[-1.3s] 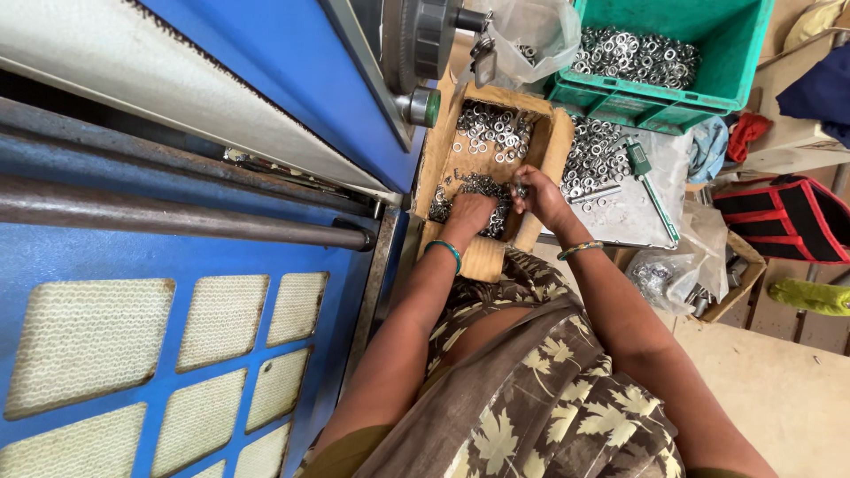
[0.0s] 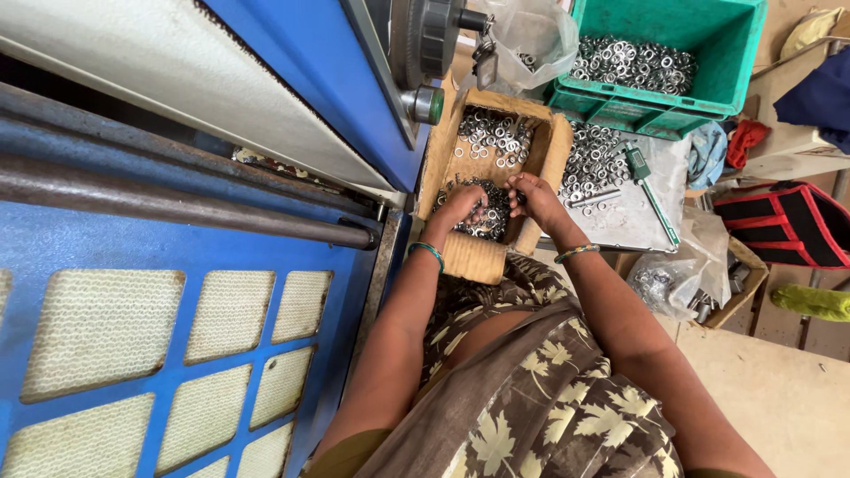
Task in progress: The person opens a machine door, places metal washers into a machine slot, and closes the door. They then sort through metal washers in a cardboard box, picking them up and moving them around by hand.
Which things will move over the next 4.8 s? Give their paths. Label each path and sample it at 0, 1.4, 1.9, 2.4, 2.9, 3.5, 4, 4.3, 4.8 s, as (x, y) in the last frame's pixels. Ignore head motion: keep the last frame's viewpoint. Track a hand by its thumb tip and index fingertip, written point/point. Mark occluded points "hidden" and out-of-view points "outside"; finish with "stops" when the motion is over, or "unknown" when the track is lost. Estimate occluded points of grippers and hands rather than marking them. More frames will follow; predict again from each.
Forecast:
left hand: (483, 194)/(484, 204) (480, 192)/(481, 201) (484, 227)/(487, 222) (484, 222)/(485, 217) (485, 203)/(482, 202) (491, 200)/(490, 203) (494, 198)/(492, 199) (487, 176)/(487, 197) (498, 228)/(493, 218)

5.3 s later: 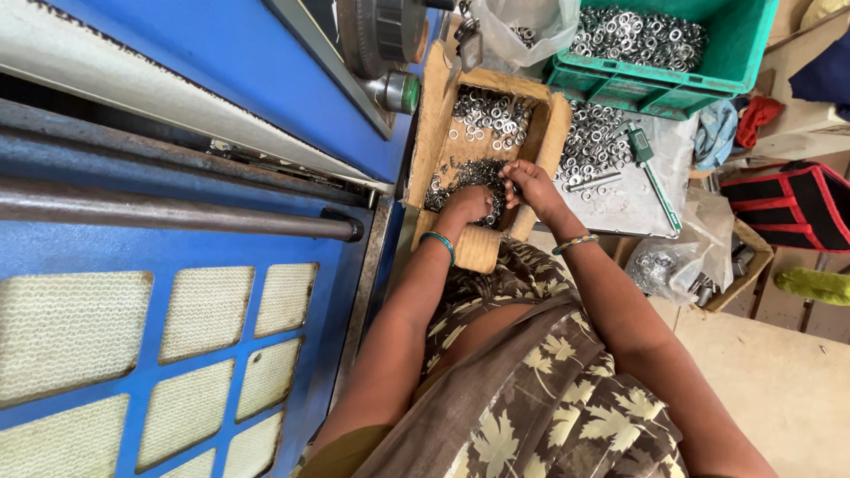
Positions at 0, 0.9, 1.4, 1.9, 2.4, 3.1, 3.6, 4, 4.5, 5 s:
left hand: (491, 209)/(488, 202) (486, 192)/(483, 193) (487, 183)/(487, 192) (494, 213)/(485, 202) (494, 197)/(486, 201) (485, 204)/(481, 199) (491, 206)/(489, 209) (490, 211)/(488, 211) (488, 213)/(488, 211) (487, 202)/(482, 202)

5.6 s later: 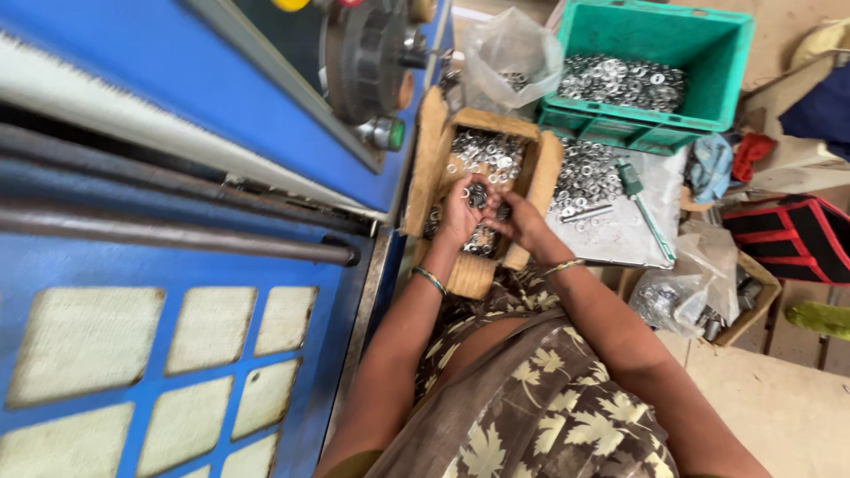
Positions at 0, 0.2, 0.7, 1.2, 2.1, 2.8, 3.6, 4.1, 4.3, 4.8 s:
handful of metal washers: (502, 211) (498, 204) (569, 182) (585, 178) hidden hidden hidden hidden hidden hidden
small bunch of metal washers: (475, 195) (496, 197) hidden hidden hidden hidden hidden hidden hidden hidden
left hand: (466, 178)/(480, 183) (494, 176)/(503, 182) (525, 172)/(532, 176) (445, 206)/(447, 203) (460, 239)/(455, 235) (459, 238)/(457, 236) (443, 201)/(448, 198) (442, 203)/(443, 204) (438, 208)/(438, 210) (460, 221)/(463, 222)
right hand: (505, 189)/(492, 197) (499, 185)/(485, 188) (577, 166)/(570, 166) (612, 161)/(586, 158) (482, 245)/(483, 243) (475, 242)/(476, 236) (468, 214)/(460, 211) (472, 225)/(469, 216) (477, 220)/(473, 215) (486, 192)/(488, 190)

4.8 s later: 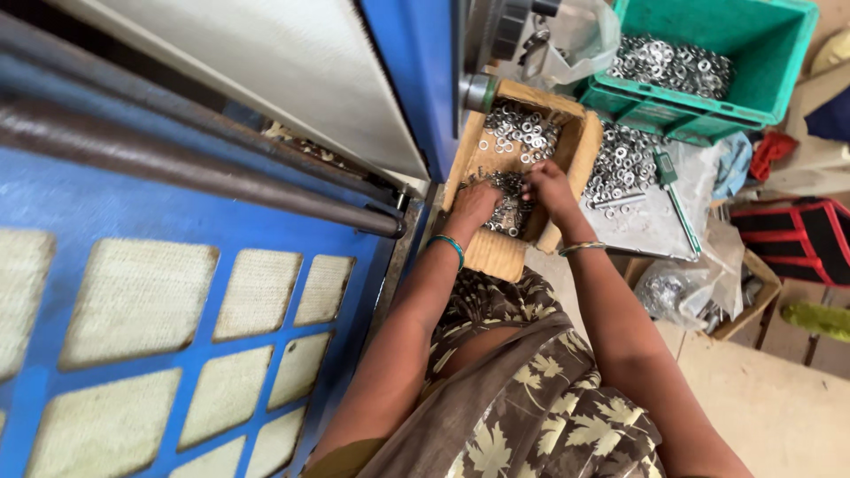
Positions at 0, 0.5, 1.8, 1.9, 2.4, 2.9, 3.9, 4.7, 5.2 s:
left hand: (494, 203)/(497, 204) (486, 195)/(487, 196) (492, 179)/(491, 178) (486, 176)/(492, 179) (491, 175)/(495, 182) (484, 195)/(485, 199) (490, 180)/(494, 185) (493, 191)/(497, 190) (492, 191)/(496, 192)
right hand: (526, 175)/(528, 173) (514, 191)/(514, 189) (494, 211)/(499, 199) (494, 215)/(501, 207) (497, 204)/(502, 195) (524, 191)/(527, 187) (534, 184)/(530, 179) (538, 174)/(532, 176) (537, 175)/(532, 176)

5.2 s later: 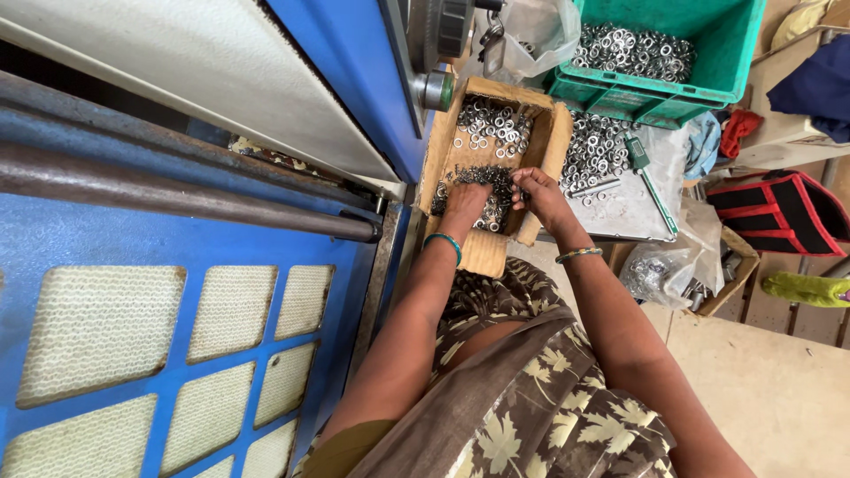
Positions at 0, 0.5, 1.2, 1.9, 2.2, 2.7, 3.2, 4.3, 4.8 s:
handful of shiny metal washers: hidden (479, 189) (463, 187) (461, 189) (460, 190) (465, 181) (512, 176) hidden hidden
left hand: (477, 194)/(481, 195) (487, 190)/(478, 185) (454, 172)/(469, 171) (454, 170)/(464, 181) (454, 168)/(462, 182) (449, 161)/(468, 164) (469, 158)/(481, 162) (472, 184)/(473, 184) (467, 178)/(461, 170)
right hand: (519, 176)/(514, 178) (502, 187)/(496, 182) (490, 182)/(489, 182) (488, 187)/(489, 181) (485, 189)/(488, 183) (490, 165)/(480, 179) (516, 155)/(508, 161) (608, 120)/(593, 121) (506, 221)/(493, 217)

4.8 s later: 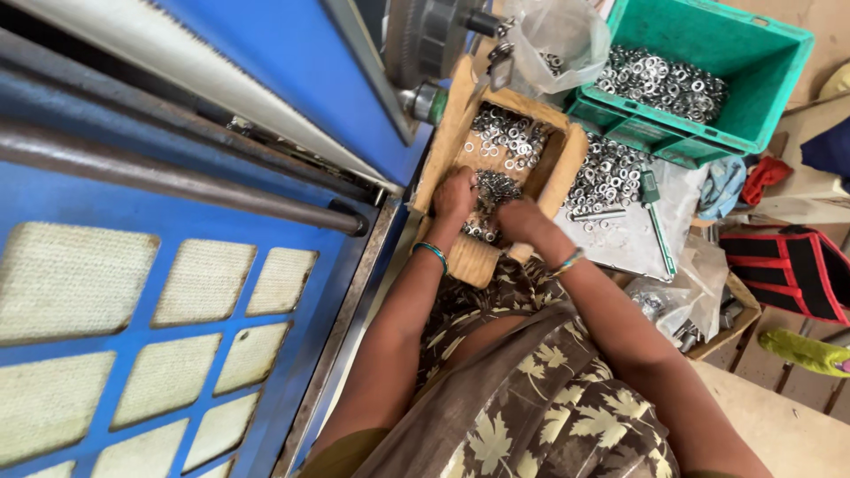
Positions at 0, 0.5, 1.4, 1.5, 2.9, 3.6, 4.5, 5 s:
left hand: (476, 189)/(471, 180) (469, 176)/(470, 176) (464, 186)/(467, 175) (460, 182)/(465, 175) (455, 219)/(458, 196) (453, 215)/(449, 212) (459, 220)/(446, 203) (460, 216)/(453, 211)
right hand: (507, 237)/(495, 232) (495, 211)/(483, 206) (472, 207)/(477, 199) (480, 191)/(475, 180) (585, 154)/(592, 155) (494, 174)/(499, 174) (459, 191)/(457, 181) (465, 189)/(458, 184)

